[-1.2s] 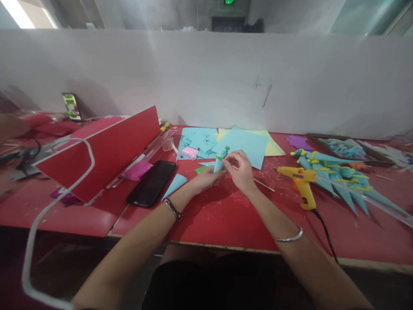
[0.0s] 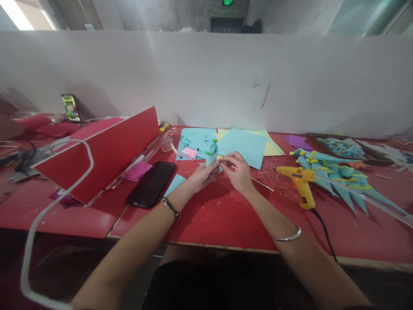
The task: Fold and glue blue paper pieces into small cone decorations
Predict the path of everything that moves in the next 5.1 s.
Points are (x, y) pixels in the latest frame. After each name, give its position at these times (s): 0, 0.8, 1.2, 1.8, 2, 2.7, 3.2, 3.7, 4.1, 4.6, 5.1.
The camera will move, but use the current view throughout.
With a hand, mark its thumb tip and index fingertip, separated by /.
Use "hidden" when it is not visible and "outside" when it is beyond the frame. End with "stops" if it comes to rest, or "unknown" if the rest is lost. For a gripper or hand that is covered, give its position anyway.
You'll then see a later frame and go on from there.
right hand: (221, 163)/(219, 162) (227, 156)/(227, 158) (232, 154)/(226, 153) (226, 158)/(224, 158) (223, 160)/(221, 159) (224, 160)/(221, 159) (223, 161)/(221, 160) (223, 161)/(221, 162) (223, 161)/(222, 164) (224, 160)/(222, 162) (221, 162)/(217, 160)

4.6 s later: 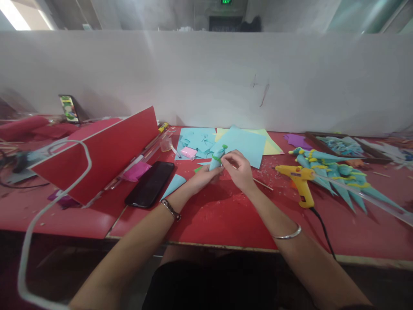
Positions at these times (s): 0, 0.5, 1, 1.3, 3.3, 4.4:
blue paper cone with green trim: (217, 160) (215, 157) (215, 160) (218, 164) hidden (210, 152)
green clay packet: (197, 170) (197, 170) (197, 170) (197, 170) (208, 174) (212, 174)
left hand: (226, 167)/(216, 173) (223, 162)/(214, 175) (227, 171)/(214, 180) (231, 180)/(219, 187) unknown
right hand: (223, 159)/(221, 162) (220, 162)/(216, 160) (220, 168)/(215, 166) (221, 171)/(214, 168) (214, 169)/(212, 166) (216, 167)/(216, 167)

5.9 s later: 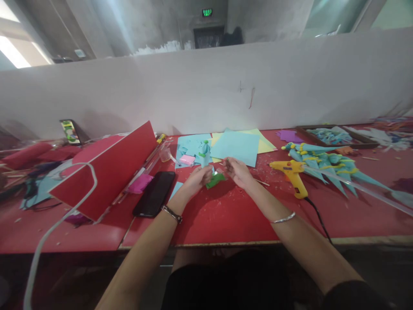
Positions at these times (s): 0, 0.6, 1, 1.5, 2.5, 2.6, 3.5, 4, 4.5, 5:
right hand: (226, 158)/(226, 160) (227, 159)/(226, 157) (228, 156)/(229, 157) (232, 150)/(234, 161) (229, 160)/(230, 155) (229, 160)/(229, 155) (226, 161)/(224, 155) (228, 163)/(229, 160) (225, 161)/(224, 157) (224, 160)/(222, 157)

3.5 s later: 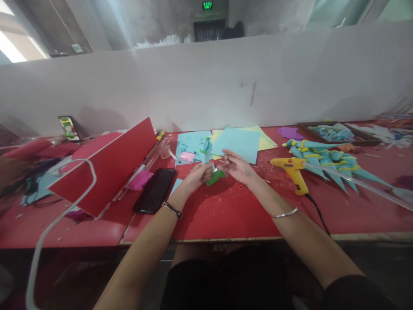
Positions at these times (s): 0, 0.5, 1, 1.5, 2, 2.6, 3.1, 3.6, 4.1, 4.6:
right hand: (226, 157)/(224, 152) (228, 160)/(230, 157) (225, 158)/(224, 154) (224, 157)/(223, 154) (224, 162)/(224, 156) (225, 161)/(221, 155) (224, 161)/(221, 155) (224, 162)/(220, 156) (225, 163)/(221, 159) (225, 162)/(225, 162)

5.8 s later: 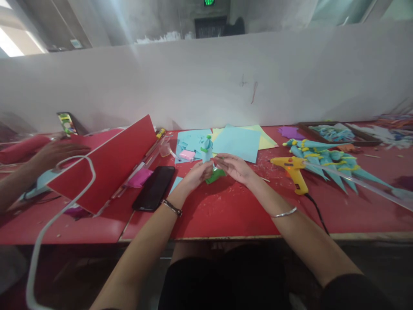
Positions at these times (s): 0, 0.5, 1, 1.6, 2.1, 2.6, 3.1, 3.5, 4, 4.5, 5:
blue paper cone with green trim: (207, 150) (207, 150) (208, 150) (207, 150) (207, 150) (211, 151) (211, 152) (214, 154) (217, 157) stops
tiny green clay ball: hidden (247, 227) (247, 227) (247, 227) (247, 227) (236, 198) (227, 174) (220, 157) (219, 155) hidden hidden
left hand: (215, 162)/(206, 170) (216, 162)/(205, 170) (216, 162)/(206, 170) (216, 162)/(206, 170) (215, 162)/(205, 170) (216, 161)/(207, 170) (216, 161)/(207, 170) (218, 163)/(209, 172) (222, 165)/(212, 176) stops
right hand: (223, 161)/(220, 156) (222, 159)/(221, 154) (221, 160)/(220, 155) (223, 159)/(220, 154) (223, 161)/(220, 161) (251, 230)/(244, 229) (242, 219)/(245, 222) (227, 157)/(224, 157) (223, 155)/(220, 155) (224, 154)/(223, 154) (222, 157)/(225, 152)

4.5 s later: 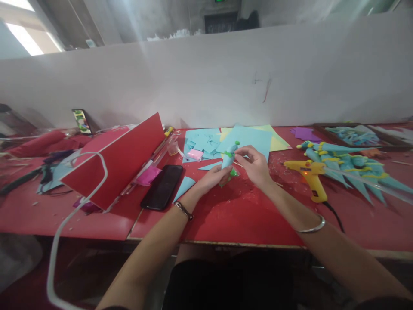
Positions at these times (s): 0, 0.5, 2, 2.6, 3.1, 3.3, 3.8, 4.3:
green clay packet: (232, 174) (232, 174) (226, 174) (226, 177) (226, 179) (227, 179) (229, 178) (233, 182)
left hand: (234, 166)/(224, 177) (235, 167)/(224, 178) (227, 162)/(221, 172) (226, 165)/(226, 173) (225, 166)/(224, 173) (226, 166)/(225, 173) (227, 167)/(223, 173) (229, 163)/(220, 176)
right hand: (236, 155)/(235, 154) (234, 158)/(237, 152) (233, 168)/(227, 165) (228, 173)/(227, 173) (226, 175)/(227, 177) (226, 174)/(228, 176) (244, 152)/(245, 161) (238, 158)/(239, 158)

